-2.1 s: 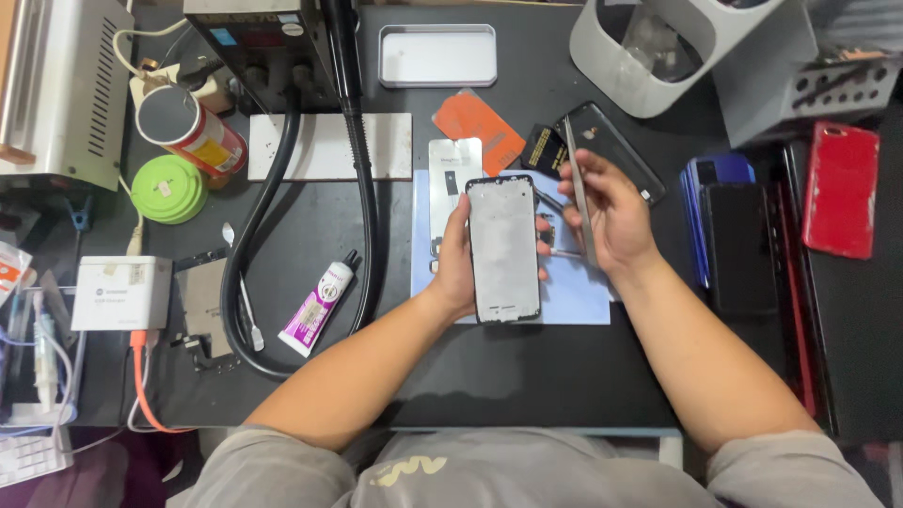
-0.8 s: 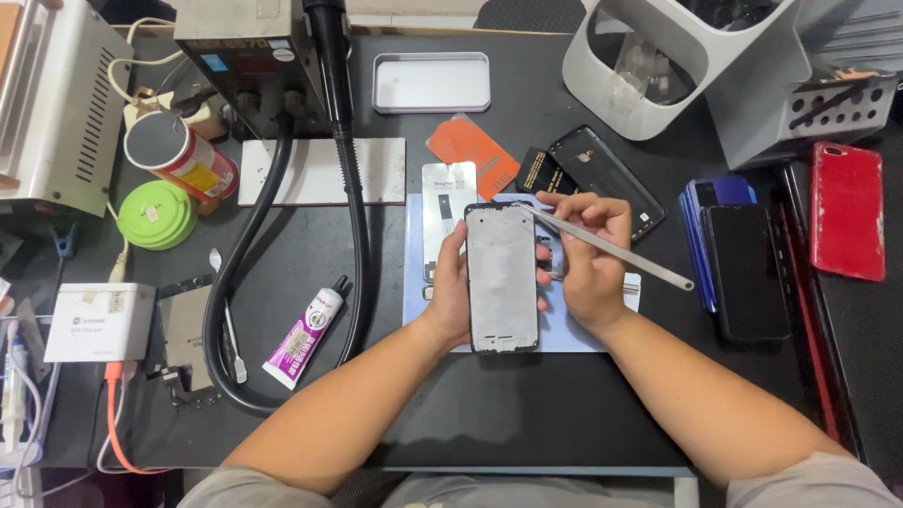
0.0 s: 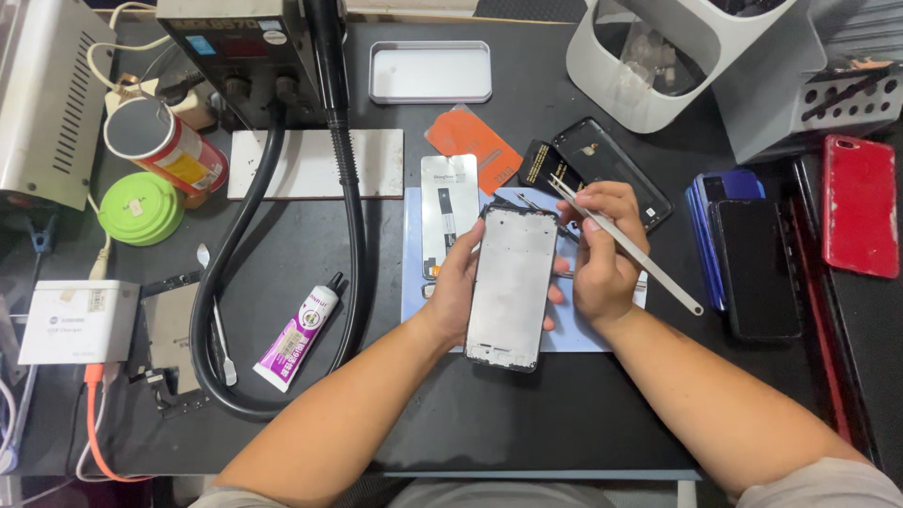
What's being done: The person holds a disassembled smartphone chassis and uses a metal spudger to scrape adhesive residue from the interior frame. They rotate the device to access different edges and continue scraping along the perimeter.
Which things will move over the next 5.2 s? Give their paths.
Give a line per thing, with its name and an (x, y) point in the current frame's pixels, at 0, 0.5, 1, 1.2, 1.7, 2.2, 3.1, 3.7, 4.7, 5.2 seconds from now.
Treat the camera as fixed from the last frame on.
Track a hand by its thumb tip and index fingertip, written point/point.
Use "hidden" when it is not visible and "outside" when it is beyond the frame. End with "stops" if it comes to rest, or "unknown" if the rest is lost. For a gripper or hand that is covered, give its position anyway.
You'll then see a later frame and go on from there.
long metal tweezers: (626, 246) (618, 243) (640, 240) (641, 235) (634, 241) (628, 253) (632, 250) (626, 238) (633, 233) (637, 233)
left hand: (479, 218)/(553, 229) (488, 222)/(541, 209) (486, 217)/(532, 208) (479, 221)/(522, 211) (470, 211)/(532, 204) (470, 209)/(544, 223) (471, 212)/(554, 246) (464, 208)/(541, 230) stops
right hand: (592, 223)/(579, 206) (566, 216)/(567, 202) (590, 214)/(583, 206) (589, 204)/(584, 200) (568, 224)/(577, 211) (565, 226)/(576, 215) (567, 226)/(575, 223) (558, 224)/(568, 221) stops

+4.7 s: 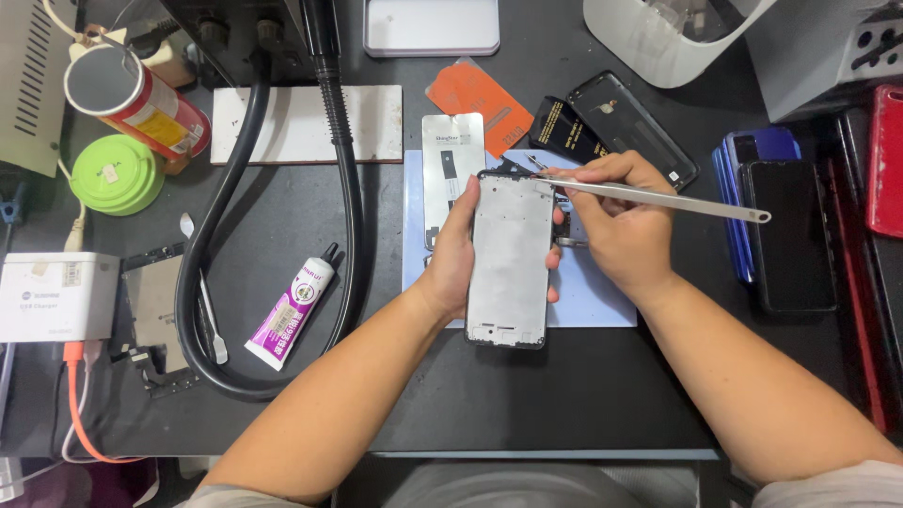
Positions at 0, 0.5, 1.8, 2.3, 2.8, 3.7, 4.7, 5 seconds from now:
long metal tweezers: (653, 198) (658, 198) (664, 205) (662, 205) (657, 201) (650, 203) (611, 242) (596, 242)
left hand: (471, 172)/(553, 192) (470, 172)/(553, 195) (470, 176)/(557, 202) (470, 176)/(554, 202) (473, 173)/(557, 200) (474, 176)/(558, 197) (491, 183)/(567, 216) (490, 182)/(567, 218)
right hand: (572, 187)/(585, 185) (571, 186)/(587, 183) (577, 185)/(599, 186) (572, 186)/(595, 185) (568, 188)/(587, 186) (568, 189)/(589, 188) (559, 189)/(590, 198) (552, 188)/(583, 209)

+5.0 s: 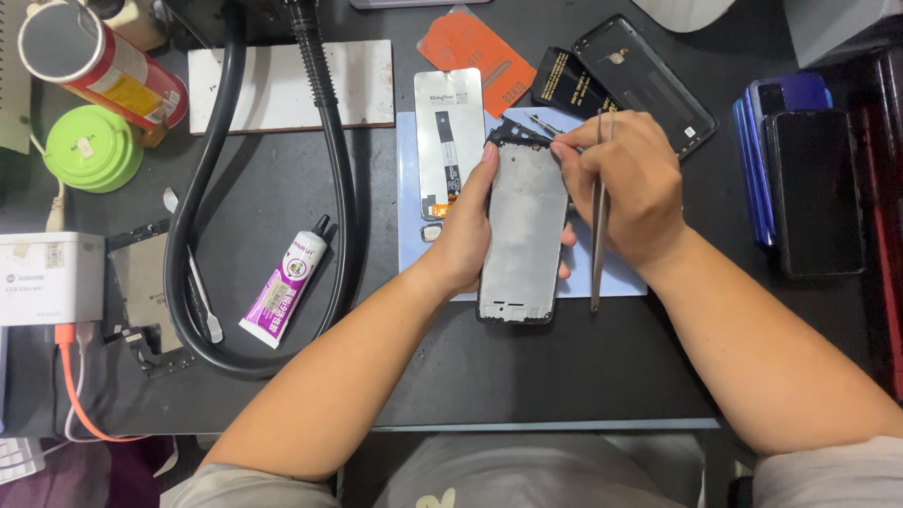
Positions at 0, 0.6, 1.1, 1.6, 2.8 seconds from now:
long metal tweezers: (601, 206) (642, 210) (665, 206) (662, 211) (647, 207)
left hand: (485, 142)/(570, 180) (476, 142)/(568, 156) (475, 141)/(567, 144) (456, 146)/(549, 147) (475, 176)/(550, 156)
right hand: (553, 147)/(587, 170) (625, 144)/(624, 149) (625, 121)/(621, 128) (596, 142)/(615, 125) (571, 159)/(592, 156)

